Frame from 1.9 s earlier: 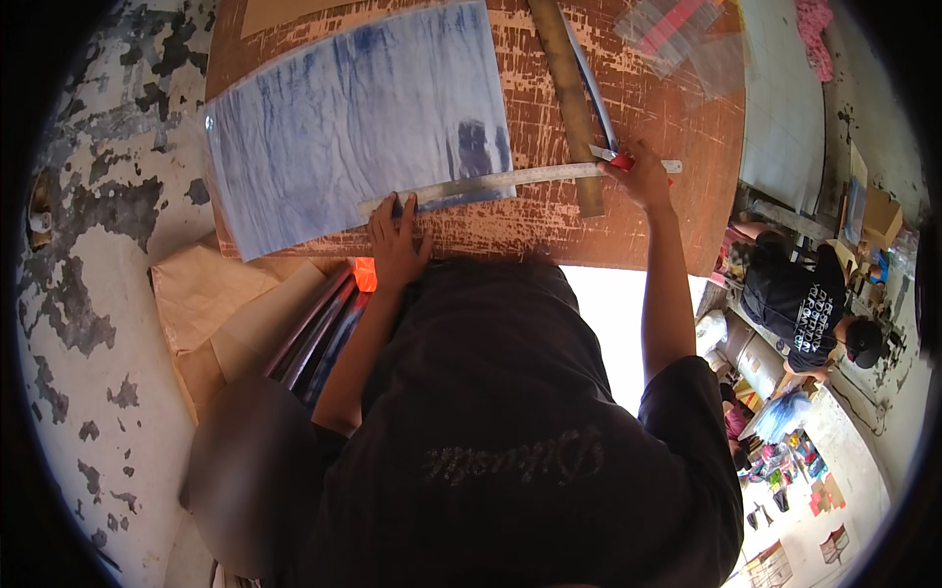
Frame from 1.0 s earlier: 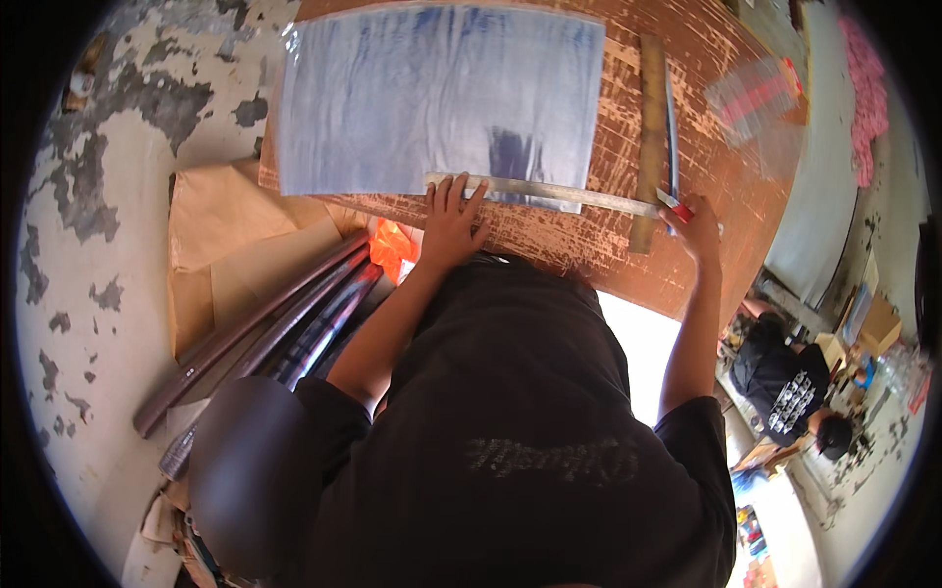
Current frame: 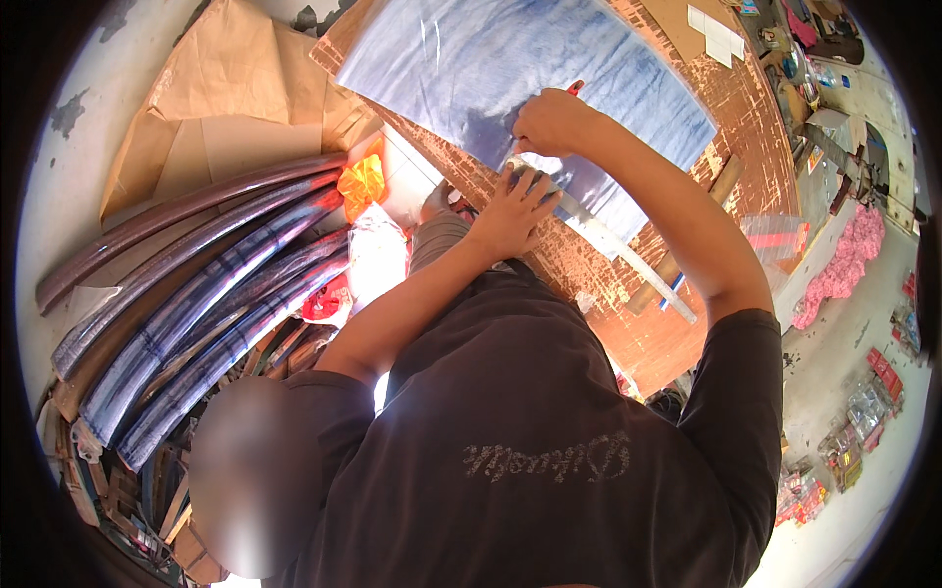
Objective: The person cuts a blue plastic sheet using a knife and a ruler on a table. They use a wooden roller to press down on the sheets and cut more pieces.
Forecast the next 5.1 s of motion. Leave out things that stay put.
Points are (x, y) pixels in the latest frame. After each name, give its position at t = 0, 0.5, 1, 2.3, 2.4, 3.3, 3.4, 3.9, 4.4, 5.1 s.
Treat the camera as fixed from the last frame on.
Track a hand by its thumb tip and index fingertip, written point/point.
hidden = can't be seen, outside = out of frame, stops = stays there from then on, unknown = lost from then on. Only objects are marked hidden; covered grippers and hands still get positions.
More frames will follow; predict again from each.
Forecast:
long metal ruler: (606, 238) (608, 239) (609, 240) (610, 246) (609, 248) (699, 156) stops
red utility knife: (545, 115) (543, 112) (539, 112) (630, 272) (629, 275) (703, 183) (700, 181) (696, 179) stops
left hand: (536, 233)/(558, 195) (536, 234)/(557, 195) (535, 236)/(555, 195) (524, 213)/(545, 197) (521, 211)/(542, 197) (629, 118)/(644, 88) (626, 116)/(638, 84) (628, 114)/(635, 78) unknown
right hand: (519, 149)/(539, 140) (519, 152)/(539, 139) (521, 154)/(533, 137) (623, 277)/(636, 253) (622, 278)/(635, 256) (696, 187)/(709, 175) (695, 185)/(707, 173) (692, 182)/(704, 169) stops

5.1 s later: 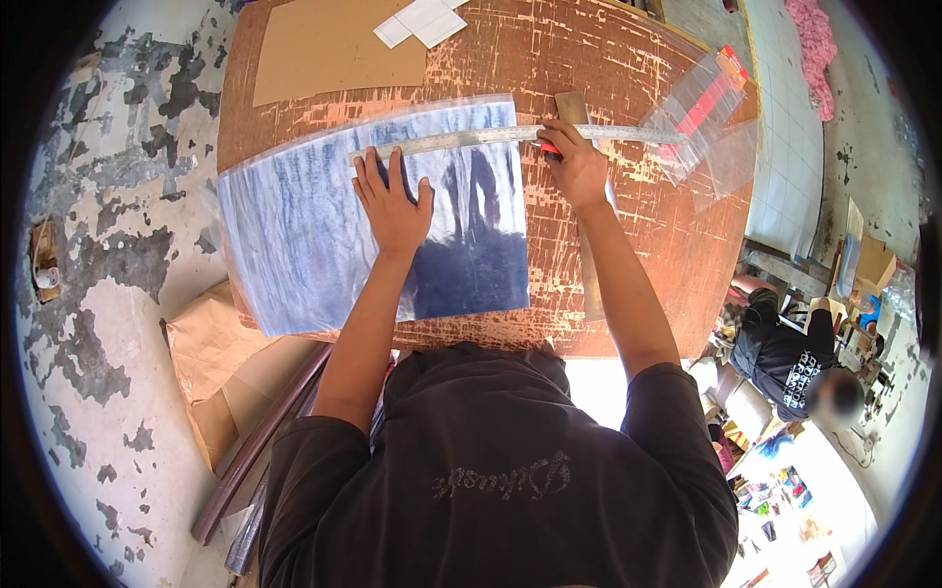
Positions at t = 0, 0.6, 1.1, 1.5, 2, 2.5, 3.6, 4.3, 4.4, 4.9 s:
blue plastic sheet stack: (368, 220) (368, 220) (368, 220) (368, 220) (368, 220) (368, 220) (368, 220) (384, 209) (387, 205) (414, 198)
long metal ruler: (523, 132) (501, 133) (475, 137) (465, 139) (470, 139) (474, 138) (489, 149) (607, 174) (622, 180) (657, 210)
red utility knife: (548, 147) (556, 143) (364, 119) (347, 124) (342, 109) (342, 106) (541, 143) (643, 236) (649, 248) (663, 241)
left hand: (424, 179)/(397, 149) (431, 179)/(401, 146) (445, 179)/(412, 145) (444, 181)/(412, 147) unknown
right hand: (551, 153)/(543, 134) (547, 148)/(547, 126) (356, 141)/(382, 113) (358, 148)/(367, 111) (356, 151)/(360, 109) (358, 150)/(364, 112) (537, 155)/(533, 125) (633, 238)/(643, 227) (639, 246)/(650, 237) (657, 240)/(666, 236)

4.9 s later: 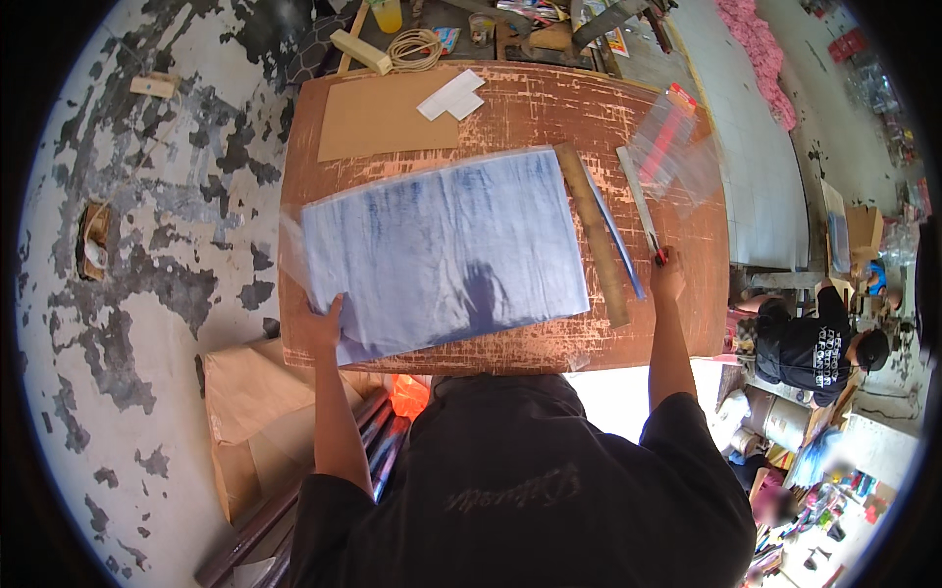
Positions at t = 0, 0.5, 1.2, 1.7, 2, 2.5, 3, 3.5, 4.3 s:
blue plastic sheet stack: (446, 253) (465, 243) (465, 247) (468, 241) (469, 245) stops
long metal ruler: (648, 228) (657, 263) stops
red utility knife: (659, 254) (633, 276) (627, 294) (622, 306) (633, 298) (634, 331) (502, 322) (506, 346) (506, 348)
flat wooden ruler: (595, 232) (595, 232) (595, 232) (604, 231) (611, 230) (601, 250) (455, 253) (464, 252) (465, 257)
thin blue plastic strip: (614, 229) (620, 219) (588, 465) stops
left hand: (342, 298)/(305, 287) (354, 286)/(309, 268) (351, 289)/(309, 270) (363, 303)/(319, 293) (416, 293)/(384, 266) (428, 300)/(408, 268) (462, 250)/(452, 208) (466, 256)/(456, 202) (462, 271)/(458, 202)
right hand: (654, 255)/(661, 250) (625, 276)/(633, 271) (621, 410)/(637, 407) (610, 310)/(627, 303) (616, 304)/(630, 301) (613, 334)/(626, 340) (481, 331)/(492, 327) (491, 346)/(502, 346) (493, 347)/(503, 345)

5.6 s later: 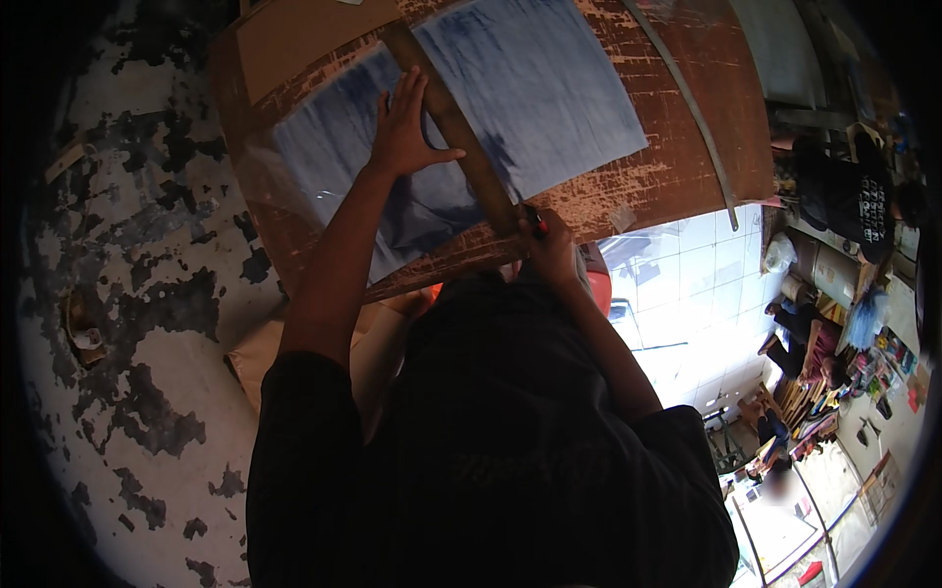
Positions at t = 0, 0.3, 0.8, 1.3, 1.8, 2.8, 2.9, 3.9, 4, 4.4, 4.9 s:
red utility knife: (537, 222) (538, 224) (539, 224) (537, 225) (535, 224) (448, 62) (445, 57) (455, 85) (468, 102) (510, 185) (536, 240)
right hand: (523, 225)/(532, 216) (523, 225)/(532, 216) (524, 227)/(531, 216) (524, 229)/(530, 219) (524, 228)/(529, 213) (449, 85)/(461, 84) (443, 78)/(455, 75) (453, 106)/(460, 101) (465, 124)/(473, 119) (504, 193)/(520, 199) (529, 244)/(542, 247)

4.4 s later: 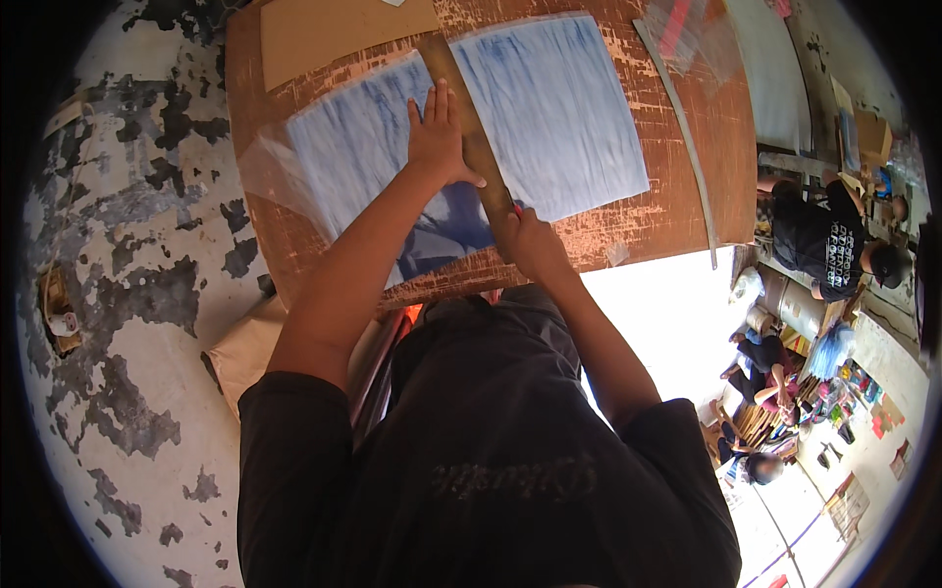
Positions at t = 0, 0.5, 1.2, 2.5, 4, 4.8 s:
red utility knife: (517, 210) (535, 265) (458, 49) (538, 263) (507, 179) (533, 189)
right hand: (511, 218)/(523, 224) (528, 269)/(539, 272) (452, 71)/(462, 68) (536, 271)/(547, 275) (498, 188)/(508, 185) (527, 198)/(540, 208)

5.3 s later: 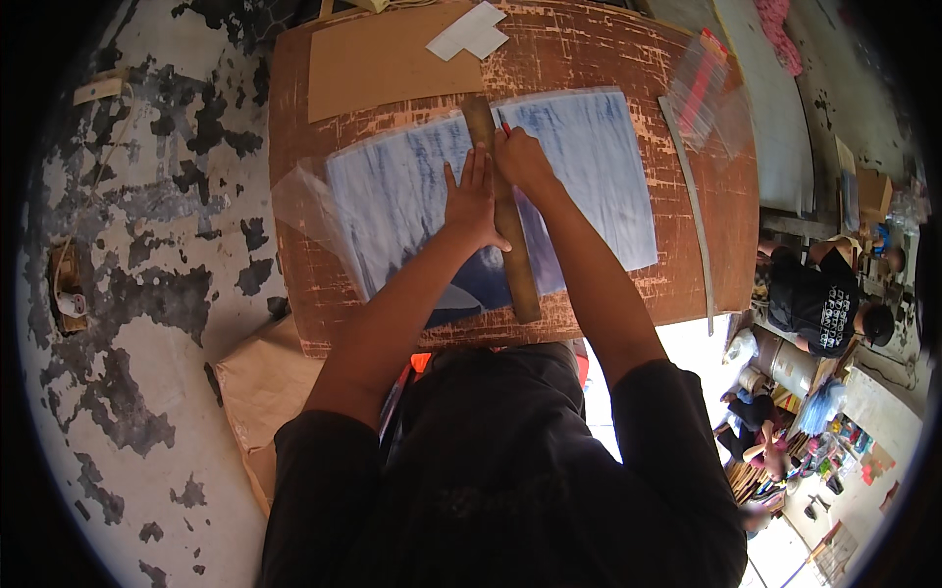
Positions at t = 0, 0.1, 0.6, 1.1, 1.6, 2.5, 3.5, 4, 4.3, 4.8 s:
red utility knife: (505, 128) (499, 125) (506, 141) (542, 294) (553, 238) (523, 188) (522, 131) (503, 124) (528, 217) (547, 319)
right hand: (495, 142)/(506, 141) (493, 138)/(502, 135) (497, 157)/(506, 154) (535, 298)/(545, 302) (545, 245)/(556, 254) (512, 213)/(519, 199) (518, 141)/(527, 150) (497, 141)/(504, 141) (515, 224)/(528, 227) (542, 323)/(551, 329)

